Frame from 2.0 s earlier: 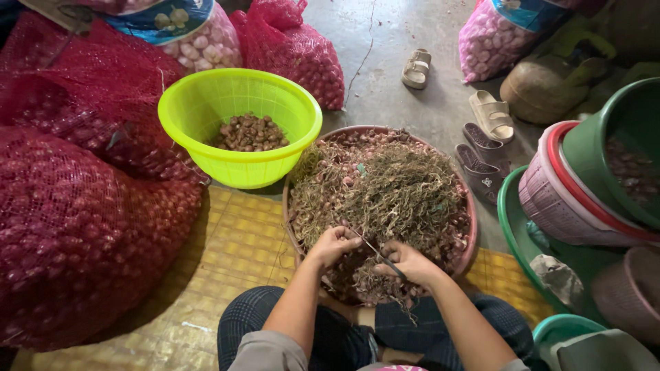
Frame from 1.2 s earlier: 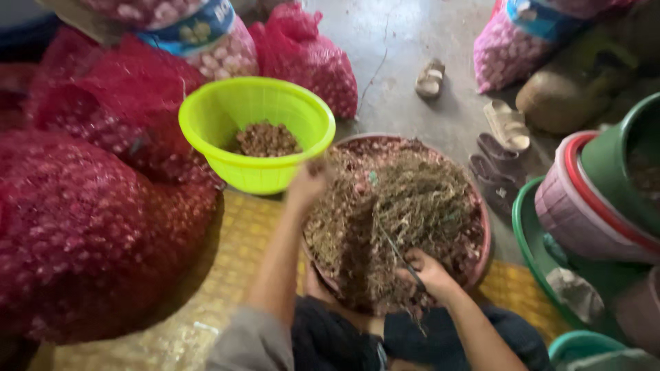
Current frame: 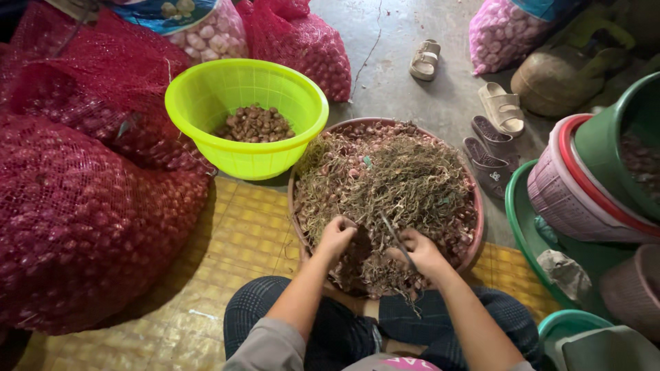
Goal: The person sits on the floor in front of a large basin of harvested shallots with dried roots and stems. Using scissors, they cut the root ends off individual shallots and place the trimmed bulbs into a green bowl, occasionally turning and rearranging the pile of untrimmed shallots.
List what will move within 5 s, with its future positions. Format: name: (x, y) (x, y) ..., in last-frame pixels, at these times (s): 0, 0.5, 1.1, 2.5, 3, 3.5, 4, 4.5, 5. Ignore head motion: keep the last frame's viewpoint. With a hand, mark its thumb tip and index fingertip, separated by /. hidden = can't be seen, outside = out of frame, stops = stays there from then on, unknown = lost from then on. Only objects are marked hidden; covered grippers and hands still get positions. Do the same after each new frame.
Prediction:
black-handled scissors: (398, 243) (395, 261) (414, 251) (424, 259) (448, 253) (463, 252) (401, 228) (403, 237) (427, 230)
left hand: (361, 226)/(357, 220) (376, 239)/(366, 238) (368, 230)/(368, 223) (314, 120)/(266, 89) (390, 185)/(395, 163) (385, 185)/(380, 173) (392, 195)/(389, 185) (388, 196)/(384, 191) (396, 198)/(393, 194)
right hand: (384, 252)/(393, 238) (386, 275)/(394, 262) (397, 248)/(407, 239) (413, 269)/(416, 251) (435, 261)/(439, 250) (449, 254)/(454, 240) (395, 231)/(404, 212) (394, 244)/(404, 222) (410, 240)/(420, 220)

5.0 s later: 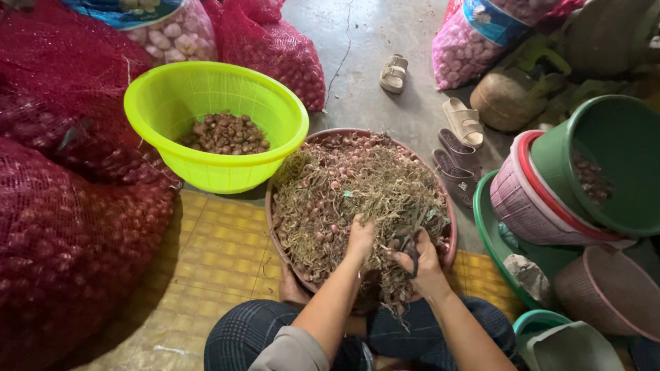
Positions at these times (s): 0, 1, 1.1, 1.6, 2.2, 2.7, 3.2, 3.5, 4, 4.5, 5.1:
black-handled scissors: (410, 242) (393, 289) (393, 290) (392, 287) (390, 217) (456, 172) (455, 191) (454, 203) (453, 220) (387, 228) (390, 280)
clump of dried shallot stems: (392, 196) (394, 211) (394, 211) (394, 211) (381, 211) (413, 193) (411, 201) (390, 217) (397, 220) (377, 213) (386, 212)
left hand: (376, 210)/(372, 206) (369, 266)/(361, 261) (374, 272)/(365, 267) (376, 273)/(369, 270) (313, 241)/(311, 238) (330, 236)/(327, 234) (325, 230)/(323, 222) (354, 236)/(351, 226) (364, 241)/(365, 228) (368, 236)/(365, 232) (354, 239)/(354, 236)
right hand: (395, 253)/(403, 232) (392, 310)/(400, 291) (388, 307)/(396, 290) (388, 303)/(396, 290) (382, 233)/(388, 197) (435, 172)/(447, 149) (442, 194)/(431, 183) (412, 203)/(405, 193) (434, 214)/(442, 196) (386, 233)/(391, 203) (383, 294)/(389, 279)

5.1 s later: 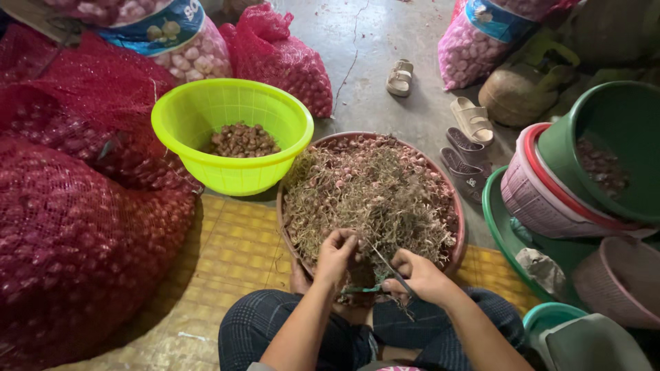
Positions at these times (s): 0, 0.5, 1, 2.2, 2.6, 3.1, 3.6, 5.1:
black-handled scissors: (393, 271) (398, 269) (391, 281) (388, 252) (388, 258) (403, 271) (393, 279) (398, 276)
small pink shallot: hidden hidden hidden (378, 250) (373, 253) (355, 243) (368, 255) (372, 265)
left hand: (357, 233)/(357, 230) (357, 237)/(357, 231) (352, 240)/(350, 234) (351, 246)/(344, 243) (366, 254)/(364, 252) (357, 246)/(354, 239) (371, 260)/(362, 252) (367, 268)/(365, 256)
right hand: (385, 284)/(392, 271) (387, 278)/(393, 268) (381, 292)/(385, 281) (375, 259)/(387, 240) (375, 262)/(386, 239) (395, 294)/(404, 269) (383, 298)/(402, 283) (389, 294)/(399, 268)

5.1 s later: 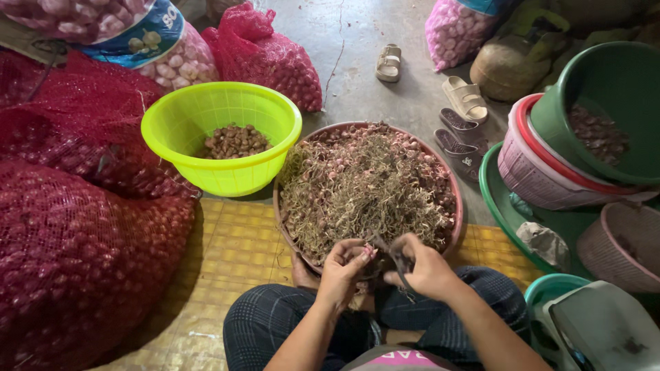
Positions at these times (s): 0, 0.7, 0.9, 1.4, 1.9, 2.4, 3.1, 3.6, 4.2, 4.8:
black-handled scissors: (394, 260) (401, 264) (402, 257) (416, 234) (340, 219) (331, 218) (314, 217) stops
clump of dried shallot stems: (379, 196) (379, 196) (379, 196) (379, 196) (379, 196) (388, 195) (423, 177) (427, 169) (425, 177) (386, 183)
left hand: (364, 255)/(361, 243) (365, 256)/(364, 250) (374, 263)/(366, 245) (256, 143)/(269, 138) (314, 209)/(334, 211) (327, 200)/(300, 196) (355, 183)/(363, 178) (385, 207)/(385, 198) (385, 213)/(384, 204) (346, 192)/(346, 191)
right hand: (387, 278)/(396, 253) (391, 278)/(399, 261) (386, 262)/(391, 239) (403, 241)/(417, 222) (374, 242)/(380, 213) (402, 188)/(403, 169) (435, 168)/(443, 152) (436, 177)/(445, 162) (433, 168)/(445, 152) (398, 186)/(408, 166)

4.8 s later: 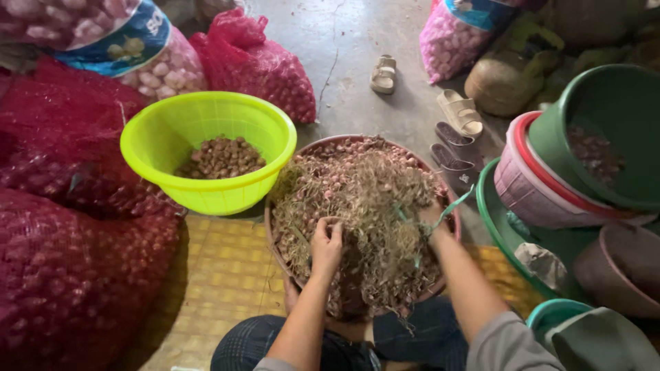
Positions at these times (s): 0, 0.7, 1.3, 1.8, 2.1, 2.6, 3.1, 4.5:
clump of dried shallot stems: (384, 204) (384, 212) (384, 212) (384, 212) (384, 212) (423, 206) (449, 194) (570, 146)
left hand: (343, 214)/(342, 213) (353, 227)/(346, 230) (348, 229)/(339, 232) (285, 155)/(242, 130) (319, 196)/(305, 178) (343, 224)/(338, 212) (362, 227)/(359, 207) (359, 230)/(358, 222)
right hand: (395, 206)/(406, 185) (358, 231)/(356, 227) (344, 227)/(340, 230) (336, 228)/(333, 214) (382, 237)/(399, 193) (435, 185)/(448, 176) (437, 176)/(447, 169) (559, 133)/(575, 128)

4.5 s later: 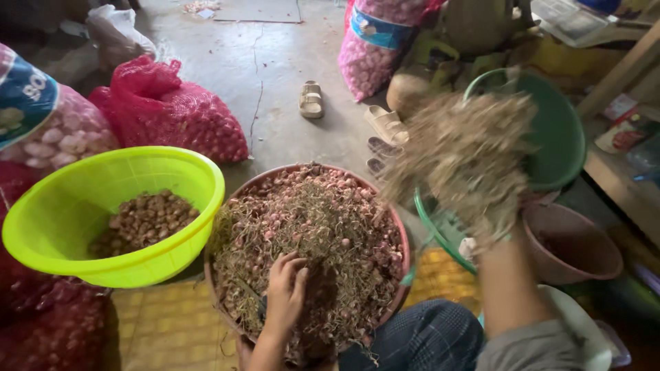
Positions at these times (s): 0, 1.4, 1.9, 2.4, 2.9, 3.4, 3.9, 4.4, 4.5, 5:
black-handled scissors: (259, 301) (259, 301) (259, 301) (259, 301) (259, 301) (259, 301) (254, 305) (250, 308) (245, 312) (342, 343)
clump of dried shallot stems: (466, 157) (508, 143) stops
bunch of untrimmed shallots: (330, 263) (330, 263) (336, 247) (321, 176) (323, 243) (335, 230) (315, 247) (322, 247) stops
left hand: (305, 266)/(303, 257) (264, 246)/(253, 239) (331, 276)/(303, 245) (327, 253)/(301, 230) (283, 273)/(276, 268) (336, 271)/(293, 241) (259, 276)/(255, 261) (257, 277)/(223, 269) (258, 280)/(240, 273) (325, 306)/(306, 292)
right hand: (462, 139)/(475, 133) (322, 232)/(329, 195) (315, 225)/(325, 186) (327, 200)/(349, 162) (362, 251)/(346, 238) (342, 230)/(346, 208) (346, 248)/(335, 203) (356, 260)/(345, 235) (355, 271)/(345, 254) (332, 316)/(325, 280)

